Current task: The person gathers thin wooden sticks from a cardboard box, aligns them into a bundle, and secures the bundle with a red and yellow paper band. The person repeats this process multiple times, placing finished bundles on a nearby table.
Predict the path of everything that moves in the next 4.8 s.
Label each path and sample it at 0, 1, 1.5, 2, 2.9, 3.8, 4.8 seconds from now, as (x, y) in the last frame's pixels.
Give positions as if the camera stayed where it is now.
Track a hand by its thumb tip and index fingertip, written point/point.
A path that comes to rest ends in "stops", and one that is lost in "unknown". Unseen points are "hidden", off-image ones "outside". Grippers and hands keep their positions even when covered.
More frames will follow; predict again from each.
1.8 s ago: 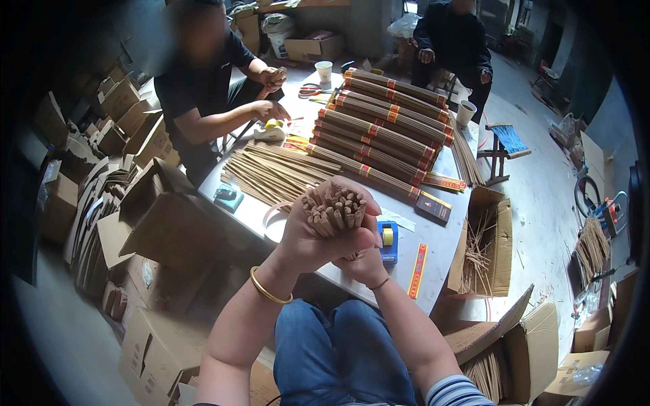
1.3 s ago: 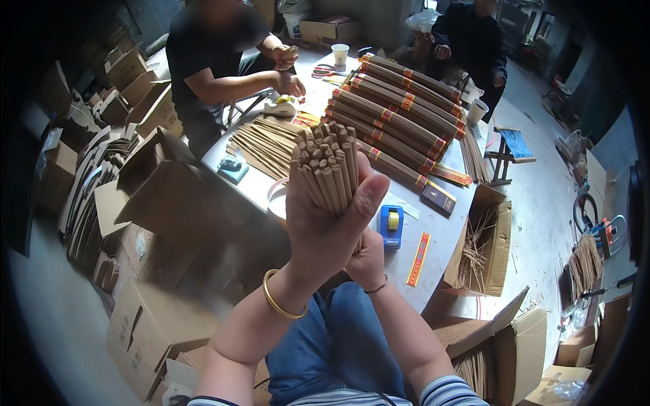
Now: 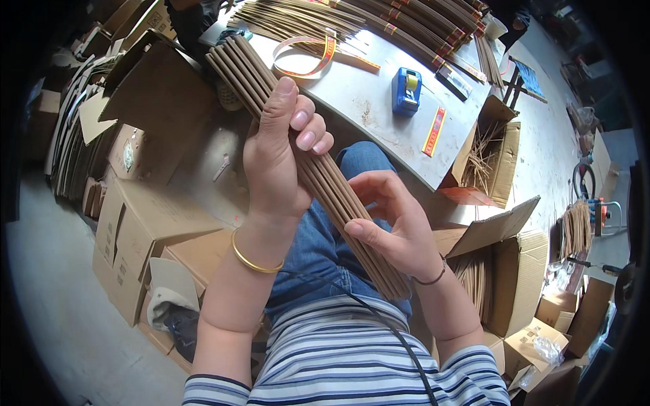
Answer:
bundle of thin wooden sticks: (310, 167) (290, 173) (305, 160) (296, 157) (297, 174) (293, 162) (303, 187)
left hand: (275, 82)/(291, 102) (207, 102)/(218, 111) (260, 93)/(280, 100) (271, 97)/(271, 104) (268, 104)/(276, 127) (281, 103)/(292, 139) (267, 106)/(275, 149)
right hand: (344, 220)/(353, 185) (539, 142)/(541, 136) (337, 246)/(340, 196) (334, 212)/(342, 188) (324, 258)/(329, 231) (329, 230)/(341, 208) (333, 275)/(335, 260)

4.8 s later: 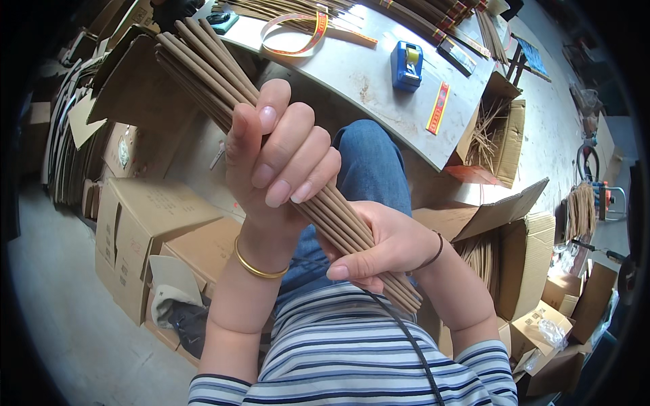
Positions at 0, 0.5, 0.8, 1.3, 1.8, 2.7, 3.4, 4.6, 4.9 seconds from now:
bundle of thin wooden sticks: (295, 178) (289, 160) (296, 172) (290, 155) (286, 156) (285, 158) (284, 166) (283, 161) (290, 164)
left hand: (245, 86)/(258, 136) (260, 83)/(281, 130) (260, 92)/(270, 121) (273, 78)/(283, 135) (272, 82)/(278, 109) (255, 84)/(265, 142) (262, 97)/(273, 138) (250, 93)/(258, 131) (261, 100)/(280, 144)
right hand: (334, 275)/(336, 255) (324, 233)/(336, 205) (333, 273)/(335, 254) (327, 227)/(331, 199) (326, 226)/(337, 196) (325, 240)/(329, 212) (323, 229)/(333, 204) (325, 221)/(337, 197) (325, 235)/(338, 210)

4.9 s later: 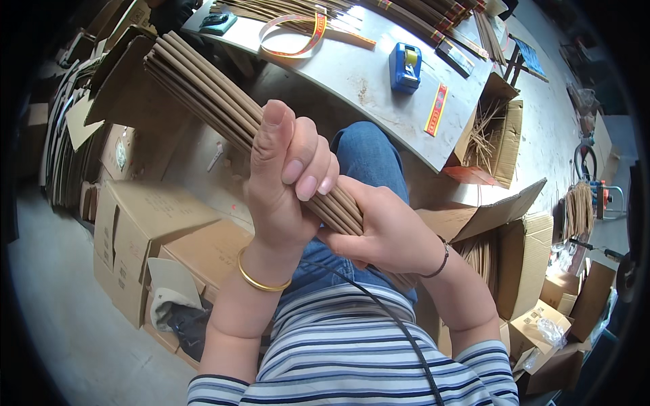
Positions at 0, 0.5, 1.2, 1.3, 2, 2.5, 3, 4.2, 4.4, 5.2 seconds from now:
bundle of thin wooden sticks: (289, 167) (289, 167) (329, 178) (348, 182) (350, 210) (356, 176) (293, 167) (281, 168) (250, 107) outside
single thin wooden stick: hidden hidden hidden hidden (464, 258) (380, 198) (301, 172) hidden hidden hidden
left hand: (261, 103)/(280, 147) (260, 96)/(269, 146) (278, 90)/(287, 126) (300, 87)/(303, 127) (317, 94)/(316, 130) (318, 99)/(326, 137) (248, 107)/(266, 140) (227, 108)/(248, 136) (216, 34)/(242, 74) outside
right hand: (325, 238)/(338, 213) (330, 234)/(336, 206) (472, 262)/(468, 236) (521, 250)/(512, 249) (459, 271)/(463, 277) (462, 290)/(474, 284) (420, 250)/(428, 240) (326, 243)/(341, 229) (309, 184)/(330, 166) (341, 36)/(348, 33)

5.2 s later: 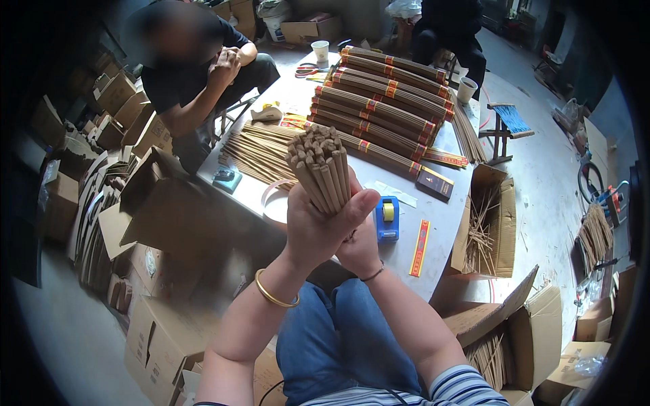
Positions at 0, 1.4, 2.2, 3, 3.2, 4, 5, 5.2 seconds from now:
bundle of thin wooden sticks: (325, 181) (313, 330) (307, 337) (284, 300) (271, 296) (317, 337) (349, 338) (332, 334)
single thin wooden stick: hidden hidden (324, 328) (311, 242) (314, 181) hidden hidden hidden
single thin wooden stick: hidden hidden hidden hidden hidden hidden (358, 336) (339, 328)
left hand: (361, 192)/(346, 185) (308, 355)/(322, 299) (305, 329)/(310, 312) (248, 269)/(262, 268) (232, 267)/(240, 270) (270, 273)/(277, 269) (315, 292)/(327, 289) (302, 291)/(313, 291)
right hand: (313, 234)/(319, 224) (338, 387)/(339, 350) (342, 386)/(345, 375) (300, 245)/(310, 262) (278, 166)/(298, 179) (519, 350)/(514, 354) (393, 362)/(400, 359) (363, 349)/(371, 343)

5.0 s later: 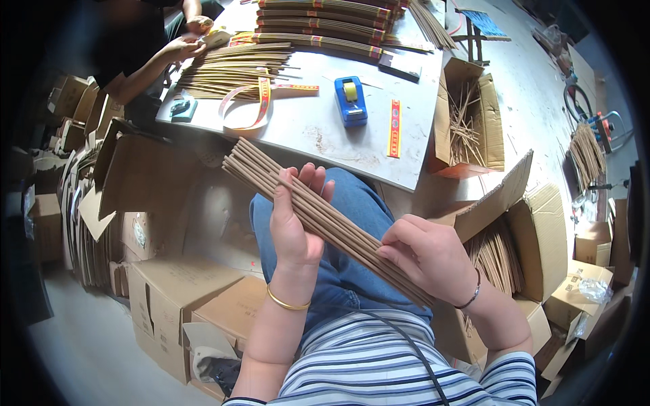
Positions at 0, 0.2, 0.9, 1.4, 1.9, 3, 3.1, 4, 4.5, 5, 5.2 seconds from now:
bundle of thin wooden sticks: (327, 223) (306, 222) (238, 66) (259, 58) (223, 84) (232, 239) (243, 240) (248, 235) (228, 238) (227, 242) (243, 246)
single thin wooden stick: (337, 220) (313, 213) hidden hidden hidden hidden hidden hidden hidden hidden hidden
left hand: (279, 176)/(293, 171) (265, 178)/(278, 176) (263, 45)/(235, 37) (286, 36)/(274, 26) (184, 27)/(220, 16) (177, 193)/(193, 191) (187, 191)/(202, 186) (203, 207)/(213, 205) (137, 223)/(142, 227) (166, 206)/(177, 210) (181, 199)/(194, 201)
right hand: (385, 250)/(394, 245) (346, 236)/(354, 227) (253, 126)/(253, 99) (270, 119)/(270, 106) (269, 168)/(274, 152) (281, 298)/(292, 273) (282, 286)/(293, 272) (306, 249)/(311, 242) (388, 245)/(389, 248) (292, 284)/(273, 209) (279, 294)/(277, 274)

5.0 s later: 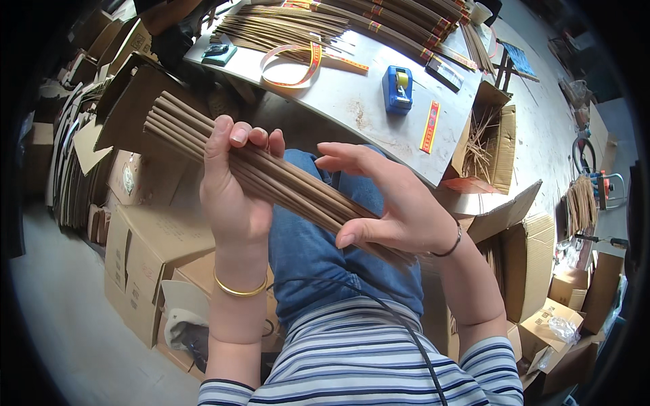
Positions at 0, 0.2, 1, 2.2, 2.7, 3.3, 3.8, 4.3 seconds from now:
bundle of thin wooden sticks: (279, 183) (297, 192) (290, 180) (297, 207) (287, 190) (286, 183) (300, 209) (292, 189)
left hand: (211, 124)/(223, 132) (238, 118)/(251, 127) (250, 117)/(267, 127) (230, 147)/(256, 158) (253, 129)/(267, 170) (267, 123)/(272, 149) (251, 133)/(257, 170) (256, 120)/(269, 161)
right hand: (348, 244)/(335, 161) (324, 254)/(313, 234) (327, 231)/(335, 210) (334, 291)/(330, 266) (328, 246)/(336, 226) (328, 232)/(337, 214) (328, 278)/(331, 259) (323, 249)/(333, 229)

